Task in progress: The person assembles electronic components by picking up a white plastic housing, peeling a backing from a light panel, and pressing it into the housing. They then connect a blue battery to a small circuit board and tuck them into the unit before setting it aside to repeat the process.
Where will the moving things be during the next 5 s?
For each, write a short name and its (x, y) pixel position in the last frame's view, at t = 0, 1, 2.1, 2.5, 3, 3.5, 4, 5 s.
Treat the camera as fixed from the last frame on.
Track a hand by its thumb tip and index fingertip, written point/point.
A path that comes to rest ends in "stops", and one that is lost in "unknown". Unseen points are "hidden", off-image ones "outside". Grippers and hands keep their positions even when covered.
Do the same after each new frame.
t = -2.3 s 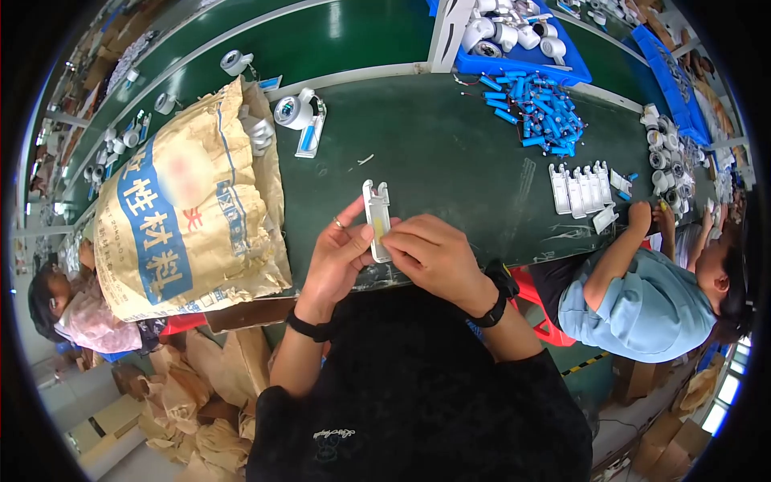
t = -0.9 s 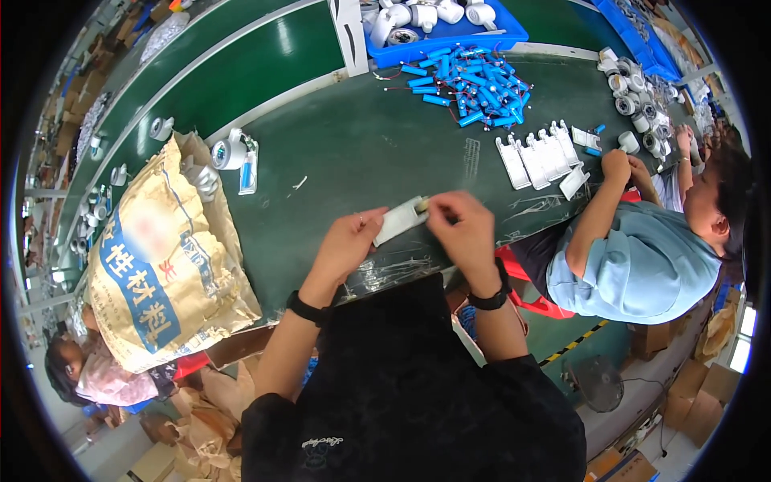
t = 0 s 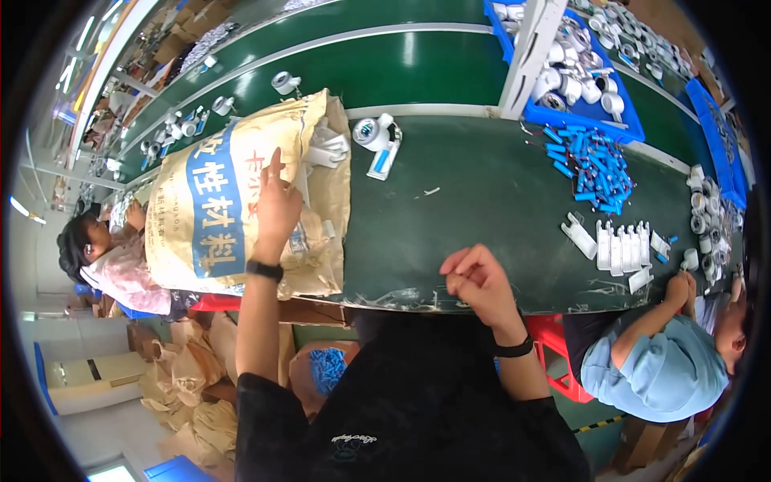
large brown printed sack: (247, 205) (258, 206) (260, 196) (220, 204) (219, 195) (217, 206) (223, 218) (249, 206)
left hand: (291, 188)/(278, 154) (163, 274)/(172, 288) (167, 240)/(163, 230) (266, 181)/(261, 179) (234, 148)/(227, 144) (284, 167)/(281, 157) (323, 204)/(316, 183) (424, 262)/(424, 223)
right hand: (462, 276)/(462, 270) (298, 270)/(296, 260) (271, 286)/(276, 284) (258, 318)/(253, 284) (336, 238)/(342, 232) (344, 220)/(353, 223) (426, 212)/(433, 201) (453, 278)/(452, 274)

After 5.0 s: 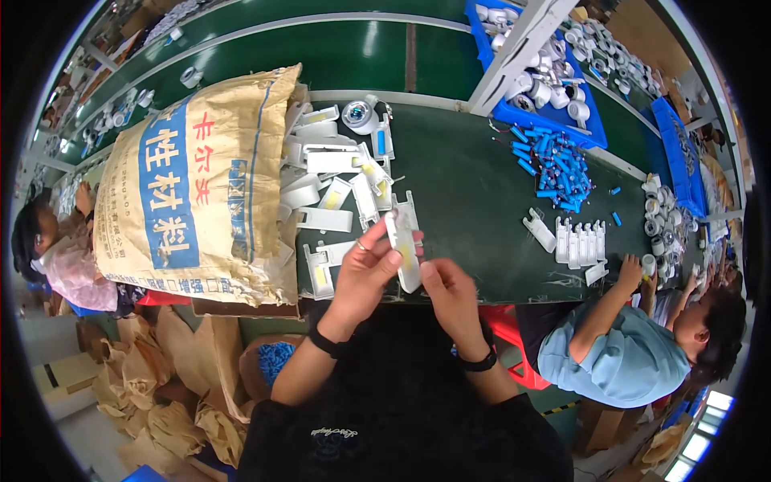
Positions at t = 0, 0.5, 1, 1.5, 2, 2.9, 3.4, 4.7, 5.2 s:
white plastic housing: (402, 249) (407, 244) (408, 253) (474, 246) (528, 235) (537, 233) stops
white plastic housing: (408, 212) (408, 212) (408, 212) (408, 212) (408, 212) (427, 250) (426, 262) (522, 236) (522, 236)
white plastic housing: (337, 252) (337, 252) (337, 252) (337, 252) (337, 252) (337, 252) (337, 252) (337, 252) (319, 211)
yellow backing strip: (404, 253) (405, 252) (407, 256) (509, 268) hidden hidden hidden hidden hidden
yellow backing strip: hidden hidden hidden (401, 223) (401, 223) (427, 253) (425, 268) (527, 307) hidden
left hand: (396, 252)/(394, 212) (395, 243)/(406, 216) (402, 246)/(412, 224) (472, 241)/(470, 227) (525, 245)/(515, 215) (417, 255)/(414, 227) (421, 253)/(431, 234) (447, 248)/(448, 224) (345, 235)/(333, 202)
right hand: (424, 268)/(422, 265) (416, 276)/(416, 268) (417, 273)/(415, 264) (520, 270)/(526, 272) (543, 302)/(540, 297) (425, 280)/(440, 274) (434, 290)/(433, 281) (543, 297)/(536, 303) (455, 243)/(441, 264)

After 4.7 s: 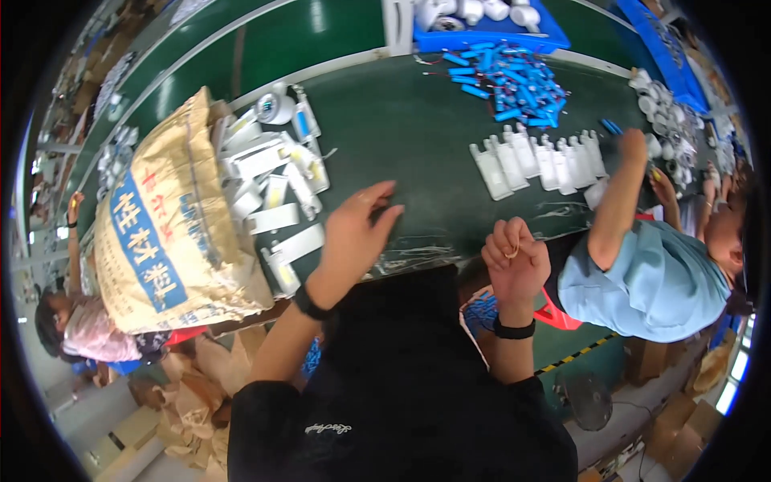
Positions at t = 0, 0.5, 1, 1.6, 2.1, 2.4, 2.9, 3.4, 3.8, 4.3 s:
white plastic housing: (298, 245) (256, 218) (356, 256) (348, 242) (350, 242) (373, 244) (467, 175) stops
white plastic housing: (272, 218) (272, 218) (272, 218) (272, 218) (272, 218) (272, 218) (272, 218) (278, 212) (264, 209) (284, 237)
yellow backing strip: hidden hidden (352, 264) (348, 248) (350, 247) (394, 228) (501, 232) (500, 248) hidden hidden
left hand: (396, 210)/(389, 185) (281, 234)/(263, 205) (306, 253)/(330, 216) (331, 238)/(345, 209) (341, 241)/(347, 208) (364, 239)/(371, 211) (410, 215)/(394, 189) (297, 214)/(279, 188) (278, 220)/(267, 196) (261, 211)/(290, 184)
right hand: (525, 238)/(518, 247) (385, 208)/(377, 234) (356, 235)/(355, 244) (368, 268)/(358, 265) (365, 267)/(358, 266) (401, 234)/(405, 228) (511, 228)/(509, 232) (507, 214)/(504, 241) (364, 232)/(367, 226) (308, 253)/(294, 243)

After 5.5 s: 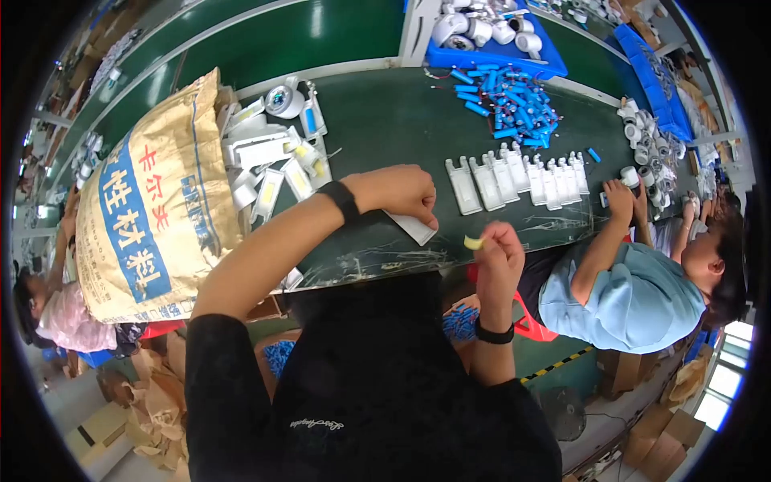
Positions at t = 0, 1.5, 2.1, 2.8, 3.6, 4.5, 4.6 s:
white plastic housing: (412, 225) (432, 193) stops
white plastic housing: (290, 280) (324, 238) (312, 228) (347, 239) (422, 197) stops
yellow backing strip: hidden hidden (325, 233) (368, 228) (493, 244) hidden hidden
left hand: (434, 219)/(418, 213) (332, 255)/(327, 207) (312, 228)/(321, 197) (344, 235)/(354, 210) (361, 152)/(349, 126) (255, 371)/(246, 368) (257, 358)/(249, 356)
right hand: (484, 237)/(484, 237) (356, 239)/(348, 253) (344, 254)/(334, 248) (381, 227)/(381, 221) (501, 213)/(497, 235) (261, 289)/(261, 290) (270, 276)/(266, 271)

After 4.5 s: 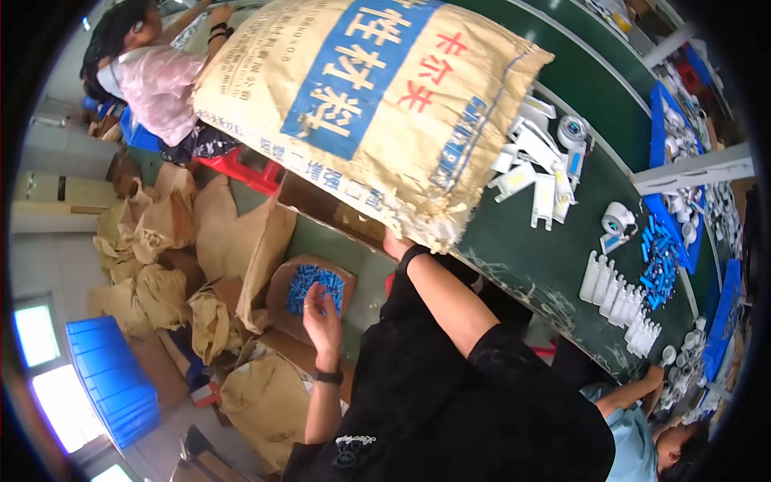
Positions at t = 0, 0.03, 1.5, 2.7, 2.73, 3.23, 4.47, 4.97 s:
white mini fan with blue battery: (573, 141) (573, 141) (557, 147) (560, 146) (562, 146) (563, 147) (567, 150) (571, 121)
white mini fan with blue battery: (617, 225) (617, 225) (613, 225) (610, 219) (611, 219) (612, 217) (611, 218) (604, 167)
left hand: (318, 298)/(308, 289) (328, 288)/(316, 280) (553, 136)/(564, 134) (556, 136)/(564, 139) (557, 137)/(565, 139) (557, 136)/(564, 138) (555, 137)/(563, 138) (550, 96)/(552, 91)
right hand: (370, 232)/(368, 233) (383, 227)/(381, 221) (601, 224)/(612, 218) (602, 216)/(609, 215) (603, 216)/(609, 215) (604, 216)/(612, 216) (603, 215)/(611, 217) (605, 147)/(612, 140)

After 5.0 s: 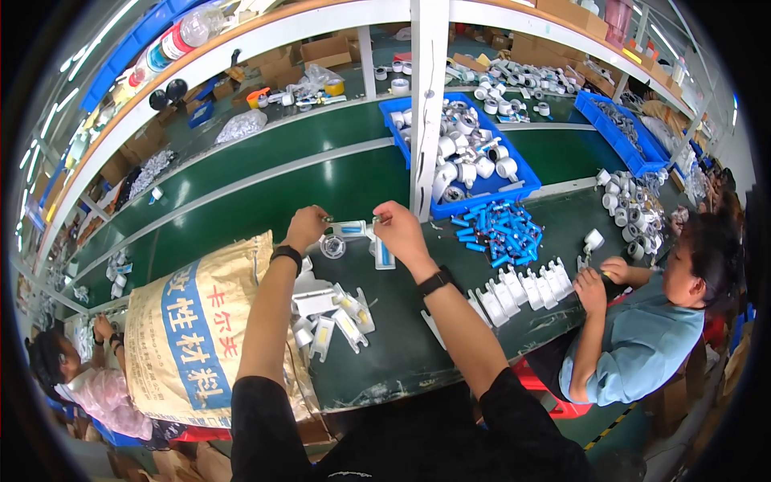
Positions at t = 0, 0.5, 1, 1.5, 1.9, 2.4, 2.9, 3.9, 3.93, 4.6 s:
white plastic housing: (513, 287) (513, 287) (513, 287) (513, 287) (513, 287) (513, 287) (513, 287) (539, 287) (540, 287) (521, 297)
white plastic housing: (502, 298) (502, 298) (502, 298) (502, 298) (502, 298) (502, 298) (502, 298) (529, 295) (530, 295) (512, 303)
white plastic housing: (490, 306) (490, 306) (490, 306) (490, 306) (490, 306) (490, 306) (490, 306) (521, 302) (522, 302) (503, 306)
white plastic housing: (432, 328) (432, 328) (432, 328) (432, 328) (432, 328) (432, 328) (432, 328) (481, 306) (483, 306) (480, 316)
white plastic housing: (322, 337) (322, 337) (322, 337) (322, 337) (321, 337) (358, 359) (347, 358) (374, 360) (374, 359) (389, 353)
white plastic housing: (361, 315) (361, 315) (361, 315) (364, 308) (380, 317) stops
white mini fan with blue battery: (340, 239) (287, 208) (272, 225) stops
white mini fan with blue battery: (382, 247) (358, 186) (332, 201) stops
left hand: (326, 224)/(325, 218) (275, 202)/(271, 213) (373, 286)/(368, 272) (349, 347)/(335, 330) (336, 357)/(330, 338) (348, 370)/(341, 353) (355, 365)/(342, 337) (381, 367)/(369, 341) (380, 367)/(368, 341) (370, 352)/(384, 329)
right hand: (377, 225)/(378, 213) (356, 201)/(362, 188) (454, 352)/(453, 344) (366, 320)/(372, 298) (387, 323)/(387, 300) (369, 355)/(364, 343) (427, 348)/(432, 322) (472, 314)/(473, 293) (472, 314)/(473, 293) (405, 371)/(400, 364)

